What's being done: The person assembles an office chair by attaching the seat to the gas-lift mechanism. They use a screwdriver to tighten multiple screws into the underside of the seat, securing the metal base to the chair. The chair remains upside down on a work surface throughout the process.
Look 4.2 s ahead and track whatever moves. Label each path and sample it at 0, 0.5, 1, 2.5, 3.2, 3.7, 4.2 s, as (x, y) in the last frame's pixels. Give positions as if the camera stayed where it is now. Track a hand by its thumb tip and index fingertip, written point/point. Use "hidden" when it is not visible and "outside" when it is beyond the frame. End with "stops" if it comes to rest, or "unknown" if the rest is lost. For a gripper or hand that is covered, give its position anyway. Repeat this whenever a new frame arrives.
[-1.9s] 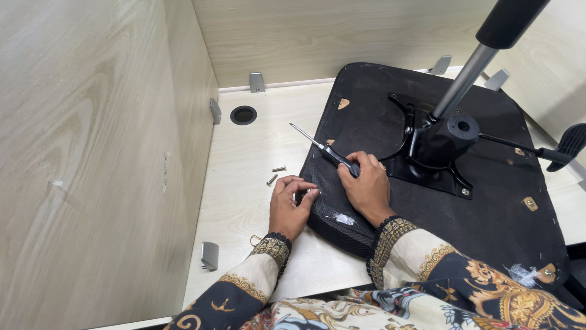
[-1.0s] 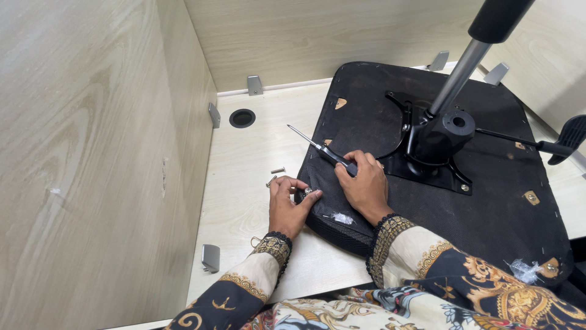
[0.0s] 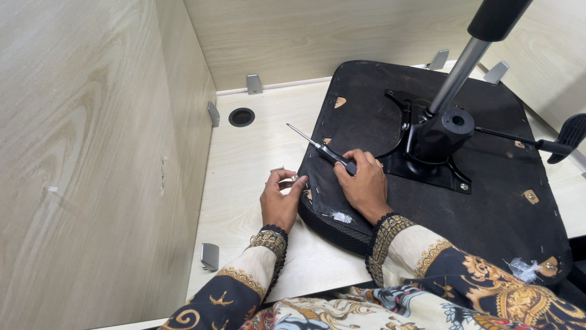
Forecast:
black-handled screwdriver: (329, 152) (329, 152) (328, 153) (440, 130) (446, 115) (444, 107) (444, 104)
silver screw: (295, 178) (263, 176) hidden (267, 174) stops
left hand: (305, 179)/(296, 179) (271, 178)/(263, 175) (266, 176)/(261, 173) (379, 180)/(369, 160) (386, 173)/(373, 154) (388, 172)/(375, 153) (383, 166)/(375, 161)
right hand: (337, 166)/(345, 162) (338, 165)/(346, 159) (337, 165)/(344, 161) (432, 113)/(457, 107) (432, 95)/(463, 94) (430, 87)/(465, 76) (416, 97)/(471, 66)

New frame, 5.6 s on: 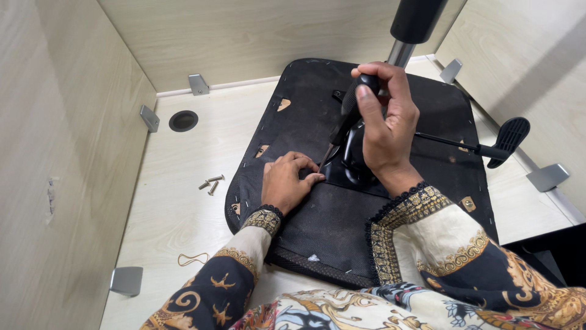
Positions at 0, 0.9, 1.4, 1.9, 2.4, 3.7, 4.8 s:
black-handled screwdriver: (349, 115) (359, 121) (356, 123) (352, 117) (325, 118) (324, 120) (329, 117)
right hand: (362, 89)/(362, 75) (352, 103)/(393, 80) (346, 103)/(387, 81) (345, 103)/(377, 75) (321, 89)/(324, 77) (321, 73)/(318, 67) (344, 85)/(324, 72)

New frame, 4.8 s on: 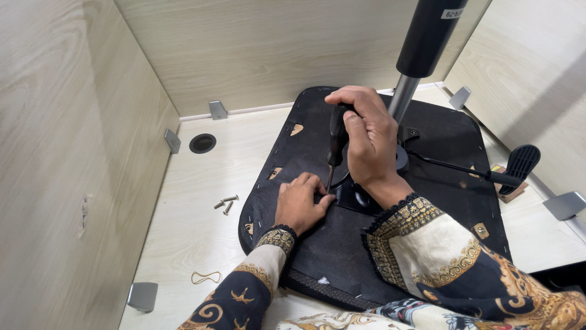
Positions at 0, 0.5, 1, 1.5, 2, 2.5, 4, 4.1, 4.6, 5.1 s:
black-handled screwdriver: (337, 143) (338, 145) (338, 150) (338, 152) (340, 149) (352, 145) (355, 139) stops
left hand: (331, 200)/(320, 196) (333, 200)/(325, 195) (331, 198)/(326, 192) (333, 201)/(328, 191) (334, 202)/(324, 194) (333, 201)/(322, 197) (331, 199)/(332, 197) (335, 200)/(325, 195) stops
right hand: (350, 115)/(332, 104) (348, 108)/(333, 103) (333, 118)/(337, 108) (328, 118)/(345, 105) (329, 122)/(345, 105) (339, 120)/(371, 103) (345, 134)/(365, 106) (345, 135)/(367, 109) (345, 135)/(371, 104) (345, 137)/(374, 106)

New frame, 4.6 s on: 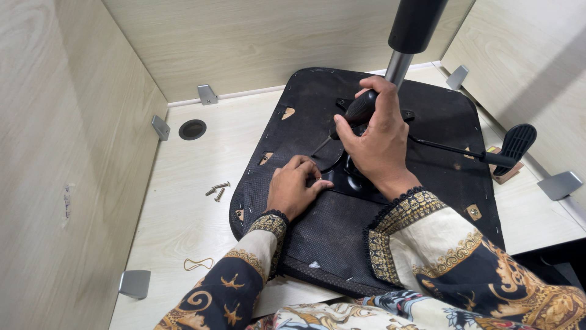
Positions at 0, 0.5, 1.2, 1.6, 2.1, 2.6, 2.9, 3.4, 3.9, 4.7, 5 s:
left hand: (329, 187)/(316, 180) (330, 186)/(316, 179) (327, 180)/(328, 177) (326, 182)/(327, 179) (328, 181)/(319, 178) (330, 183)/(319, 178) (330, 187)/(327, 178) (325, 182)/(323, 177) (328, 182)/(322, 175) (325, 182)/(323, 177) (333, 182)/(316, 169)

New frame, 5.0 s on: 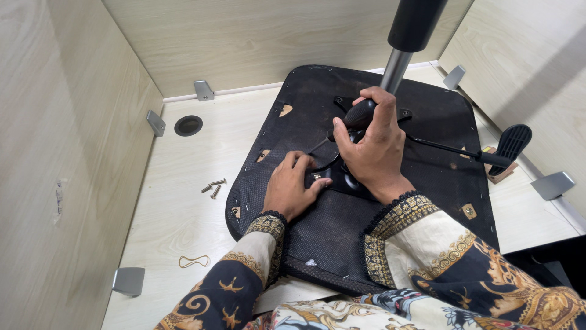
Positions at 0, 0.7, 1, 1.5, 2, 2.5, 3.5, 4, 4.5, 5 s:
black-handled screwdriver: (348, 124) (349, 124) (348, 124) (348, 124) (349, 125) (348, 125) (348, 125) (349, 125) (347, 125) (299, 128)
silver screw: (317, 176) (318, 176) (318, 177) (317, 177) (317, 177) (316, 178) (315, 178) (315, 176) (300, 171) (264, 174)
left hand: (329, 182)/(312, 169) (322, 180)/(322, 176) (328, 185)/(318, 168) (324, 182)/(322, 178) (325, 180)/(318, 174) (330, 183)/(315, 176) (330, 183)/(314, 180) (330, 180)/(313, 177) (308, 170)/(306, 165) (270, 172)/(269, 161)
right hand: (337, 119)/(365, 93) (337, 120)/(365, 93) (337, 120)/(365, 93) (338, 121)/(365, 94) (337, 120)/(365, 94) (337, 122)/(365, 95) (336, 120)/(365, 94) (338, 121)/(367, 94) (337, 121)/(365, 94) (283, 131)/(297, 102)

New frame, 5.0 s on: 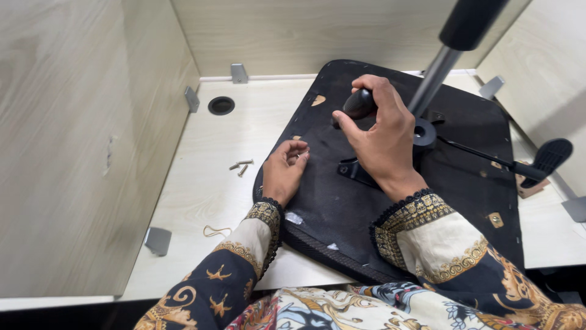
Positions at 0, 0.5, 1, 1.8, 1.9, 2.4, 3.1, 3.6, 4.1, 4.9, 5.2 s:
black-handled screwdriver: (353, 110) (287, 154) (293, 158) (481, 185) (516, 195) (585, 206) (569, 192) (573, 180) (573, 179) (573, 175) (572, 172)
silver screw: (296, 157) (243, 161) (244, 167) (254, 168) stops
left hand: (307, 154)/(306, 144) (244, 160)/(243, 152) (253, 165)/(247, 154) (395, 186)/(390, 171) (415, 191)/(417, 179) (447, 213)/(452, 207) (448, 207)/(452, 202) (451, 211)/(451, 204) (455, 210)/(450, 200) stops
right hand: (335, 112)/(356, 84) (296, 169)/(312, 155) (300, 177)/(314, 165) (476, 177)/(528, 170) (514, 183)/(568, 178) (585, 191)/outside (548, 174)/outside (571, 154)/outside outside (577, 161)/outside (577, 155)/outside

